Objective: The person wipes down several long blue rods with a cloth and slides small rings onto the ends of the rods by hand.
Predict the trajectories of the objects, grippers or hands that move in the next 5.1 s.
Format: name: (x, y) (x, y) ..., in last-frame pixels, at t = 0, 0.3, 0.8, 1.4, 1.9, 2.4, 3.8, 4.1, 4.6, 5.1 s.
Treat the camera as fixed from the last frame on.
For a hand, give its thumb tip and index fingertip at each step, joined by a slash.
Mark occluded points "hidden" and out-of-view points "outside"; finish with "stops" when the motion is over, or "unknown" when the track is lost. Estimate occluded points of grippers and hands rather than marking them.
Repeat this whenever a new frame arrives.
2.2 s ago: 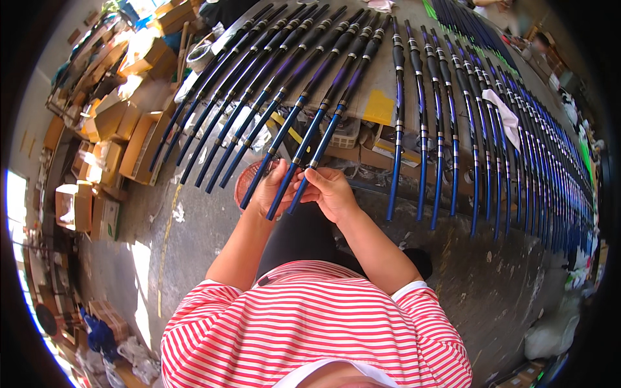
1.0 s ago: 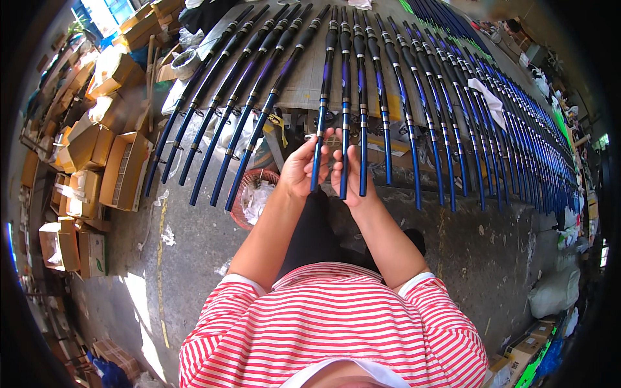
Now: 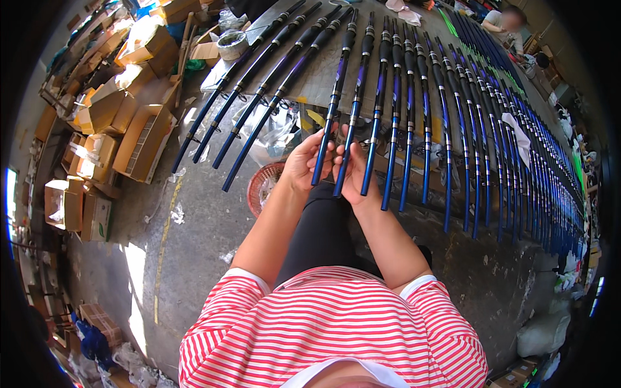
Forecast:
blue telescopic fishing rod: (222, 82) (222, 82) (222, 82) (222, 82) (222, 82) (222, 82) (248, 76) (244, 78) (253, 61) (249, 72)
blue telescopic fishing rod: (244, 81) (244, 81) (244, 81) (244, 81) (244, 81) (256, 78) (269, 74) stops
blue telescopic fishing rod: (269, 81) (269, 81) (269, 81) (272, 78) (297, 73) stops
blue telescopic fishing rod: (281, 91) (281, 91) (304, 93) (309, 88) stops
left hand: (318, 132)/(333, 126) (269, 146)/(288, 146) (289, 112)/(306, 109) (240, 147)/(233, 138) (290, 119)/(279, 108) (229, 122)/(225, 121) (222, 137)/(215, 126) (202, 128)/(205, 129) (228, 116)/(221, 108) (267, 141)/(272, 132)
right hand: (355, 146)/(346, 130) (368, 167)/(355, 161) (403, 226)/(393, 223) (401, 234)/(394, 233) (391, 240)/(389, 235) (388, 245)/(387, 237) (389, 247)/(388, 241) (386, 247)/(387, 239) (387, 247)/(386, 240) (397, 240)/(392, 237)

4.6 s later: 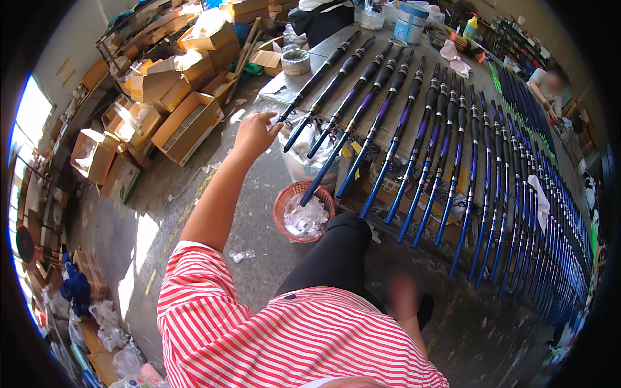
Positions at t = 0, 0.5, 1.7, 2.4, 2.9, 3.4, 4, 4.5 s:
blue telescopic fishing rod: (349, 98) (349, 98) (349, 98) (343, 108) (342, 108) (340, 111) stops
left hand: (279, 125)/(275, 116) (310, 156)/(317, 149) (321, 164)/(319, 161) (308, 159)/(303, 153) (304, 163)/(301, 157) (300, 168)/(296, 161) (295, 173)/(292, 165) (296, 177)/(292, 168)
right hand: (393, 285)/(394, 278) (405, 281)/(400, 276) (414, 283)/(408, 281) (413, 282)/(406, 280) (411, 281)/(405, 279) (411, 280)/(404, 278) (408, 278)/(402, 276) (403, 273)/(397, 273)

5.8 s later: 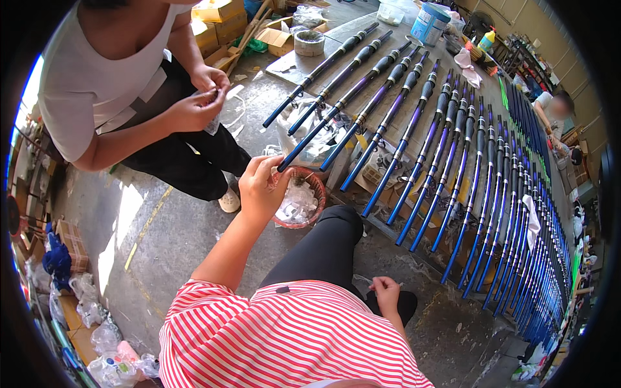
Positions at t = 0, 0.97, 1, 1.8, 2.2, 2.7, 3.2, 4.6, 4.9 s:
blue telescopic fishing rod: (349, 95) (341, 124) (341, 124) (341, 125) (341, 125) (341, 126) (339, 126) (331, 116) (331, 115)
left hand: (286, 170)/(280, 158) (288, 172)/(283, 161) (288, 172)/(283, 162) (284, 179)/(280, 170) (282, 179)/(278, 173) (276, 178)/(279, 181) (275, 192)/(272, 181) (248, 226)/(243, 216) (245, 222)/(247, 219)
right hand: (376, 280)/(375, 281) (337, 115)/(332, 110) (337, 115)/(333, 110) (343, 114)/(336, 111) (343, 113)/(340, 112) (344, 115)/(340, 113) (344, 114)/(339, 113) (381, 135)/(367, 120) (399, 222)/(391, 199)

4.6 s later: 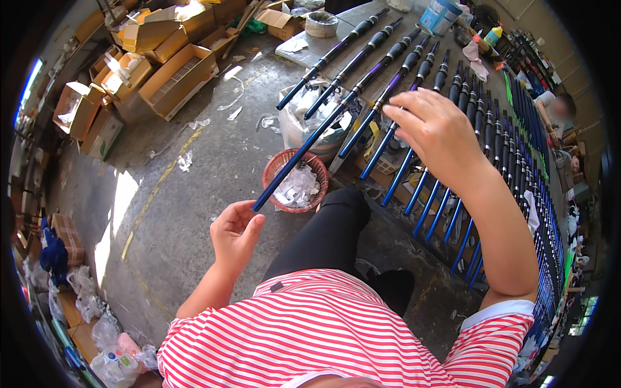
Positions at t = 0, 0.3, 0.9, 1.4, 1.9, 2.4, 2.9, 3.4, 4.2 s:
left hand: (261, 215)/(255, 204) (258, 211)/(259, 207) (256, 200)/(256, 196) (237, 216)/(254, 202) (235, 224)/(260, 214) (243, 253)/(263, 245) (269, 261)/(282, 259) (260, 247)/(269, 245) (255, 207)/(249, 201)
right hand: (410, 127)/(397, 110) (429, 217)/(426, 195) (436, 297)/(443, 283) (395, 321)/(399, 309) (391, 283)/(389, 284) (387, 268)/(389, 277) (374, 256)/(378, 262) (350, 242)/(358, 250) (329, 241)/(341, 245)

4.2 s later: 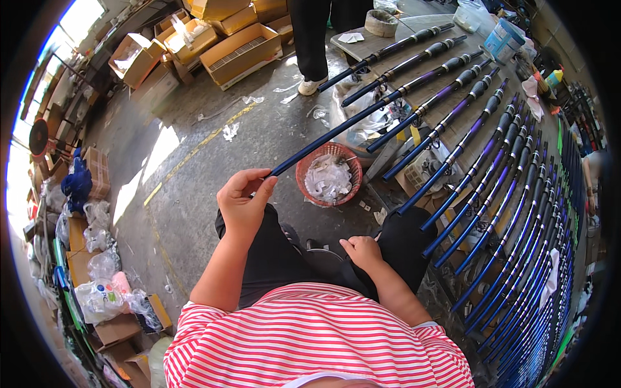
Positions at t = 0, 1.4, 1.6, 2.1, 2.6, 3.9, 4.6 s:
blue telescopic fishing rod: (388, 99) (379, 106) (379, 105) (378, 105) (372, 105) stops
left hand: (271, 179)/(267, 172) (256, 192)/(252, 184) (254, 192)/(250, 186) (252, 195)/(245, 190) (297, 196)/(302, 190) (240, 196)/(245, 190) (257, 191)/(253, 175)
right hand: (342, 241)/(353, 249) (382, 112)/(366, 105) (381, 111)/(365, 104) (379, 111)/(364, 105) stops

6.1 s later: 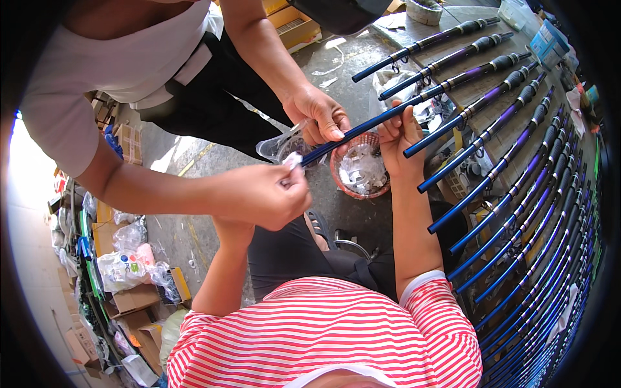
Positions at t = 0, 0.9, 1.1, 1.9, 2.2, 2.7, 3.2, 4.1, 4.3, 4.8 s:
blue telescopic fishing rod: (411, 102) (419, 100) (413, 99) (413, 100) (412, 99) (426, 91) (459, 79) stops
small white cloth: (292, 162) (292, 162) (292, 162) (292, 162) (292, 162) (292, 162) (292, 162) (292, 162) (305, 143) (382, 108)
left hand: (256, 197)/(246, 186) (272, 173)/(274, 177) (263, 188)/(266, 184) (244, 183)/(253, 201) (246, 195)/(244, 190) (332, 151)/(331, 132) (390, 147)/(384, 122) (290, 138)/(285, 138) (337, 150)/(338, 149) (402, 124)/(399, 117)
right hand: (412, 110)/(394, 102) (407, 113)/(392, 105) (413, 112)/(390, 102) (437, 112)/(418, 109) (430, 111)/(416, 107) (416, 116)/(404, 112) (415, 123)/(403, 117) (419, 121)/(407, 115) (418, 121)/(404, 115) (414, 123)/(402, 117)

